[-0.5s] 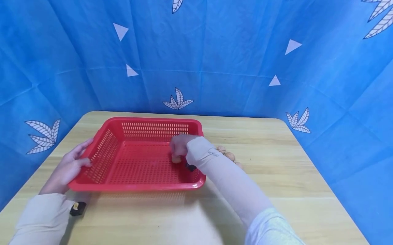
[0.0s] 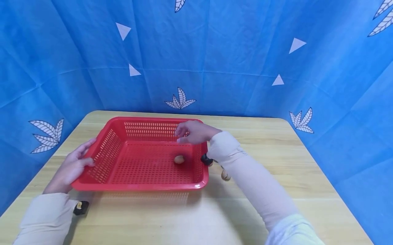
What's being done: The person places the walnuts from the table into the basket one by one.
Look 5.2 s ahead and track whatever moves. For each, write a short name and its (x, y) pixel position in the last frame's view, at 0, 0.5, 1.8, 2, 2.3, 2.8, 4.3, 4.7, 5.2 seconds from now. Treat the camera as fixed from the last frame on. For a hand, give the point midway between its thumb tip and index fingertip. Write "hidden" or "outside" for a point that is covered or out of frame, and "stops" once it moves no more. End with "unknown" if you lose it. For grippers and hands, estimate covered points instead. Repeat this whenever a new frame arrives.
walnut: (232, 156) (232, 156) (232, 157) (232, 156) (233, 156) (234, 150) (225, 135) (219, 133) (209, 131)
right hand: (174, 140) (204, 130) (230, 157) (230, 157) (231, 156) (232, 150) (222, 134) (216, 131) (206, 130)

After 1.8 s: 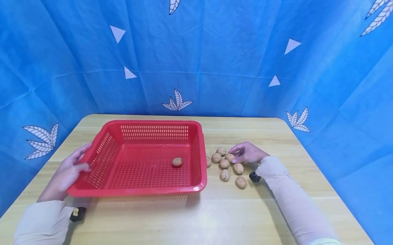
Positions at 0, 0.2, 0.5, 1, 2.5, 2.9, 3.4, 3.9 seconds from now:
walnut: (230, 158) (230, 157) (230, 157) (232, 151) (222, 136) (216, 134) (206, 133) (197, 133)
right hand: (228, 158) (228, 158) (228, 157) (229, 151) (220, 135) (214, 133) (203, 132) (193, 132)

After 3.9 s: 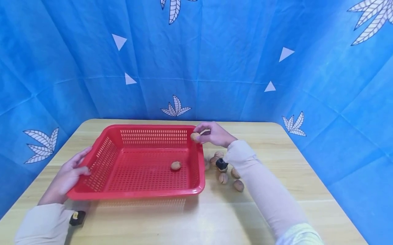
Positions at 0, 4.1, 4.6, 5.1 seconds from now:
walnut: (195, 137) (178, 158) stops
right hand: (191, 136) (170, 150) (187, 132) (214, 141)

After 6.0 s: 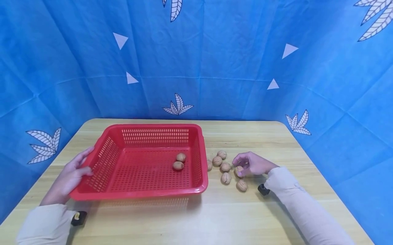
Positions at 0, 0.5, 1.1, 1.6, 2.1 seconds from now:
walnut: (239, 171) (239, 168) (234, 155) (225, 146) (214, 140)
right hand: (234, 170) (233, 167) (228, 154) (219, 145) (208, 141)

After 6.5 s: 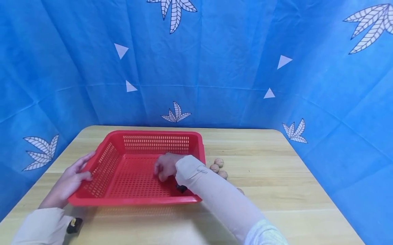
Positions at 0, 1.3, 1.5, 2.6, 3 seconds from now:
right hand: (155, 179) (193, 138) (202, 138) (216, 158) (215, 159)

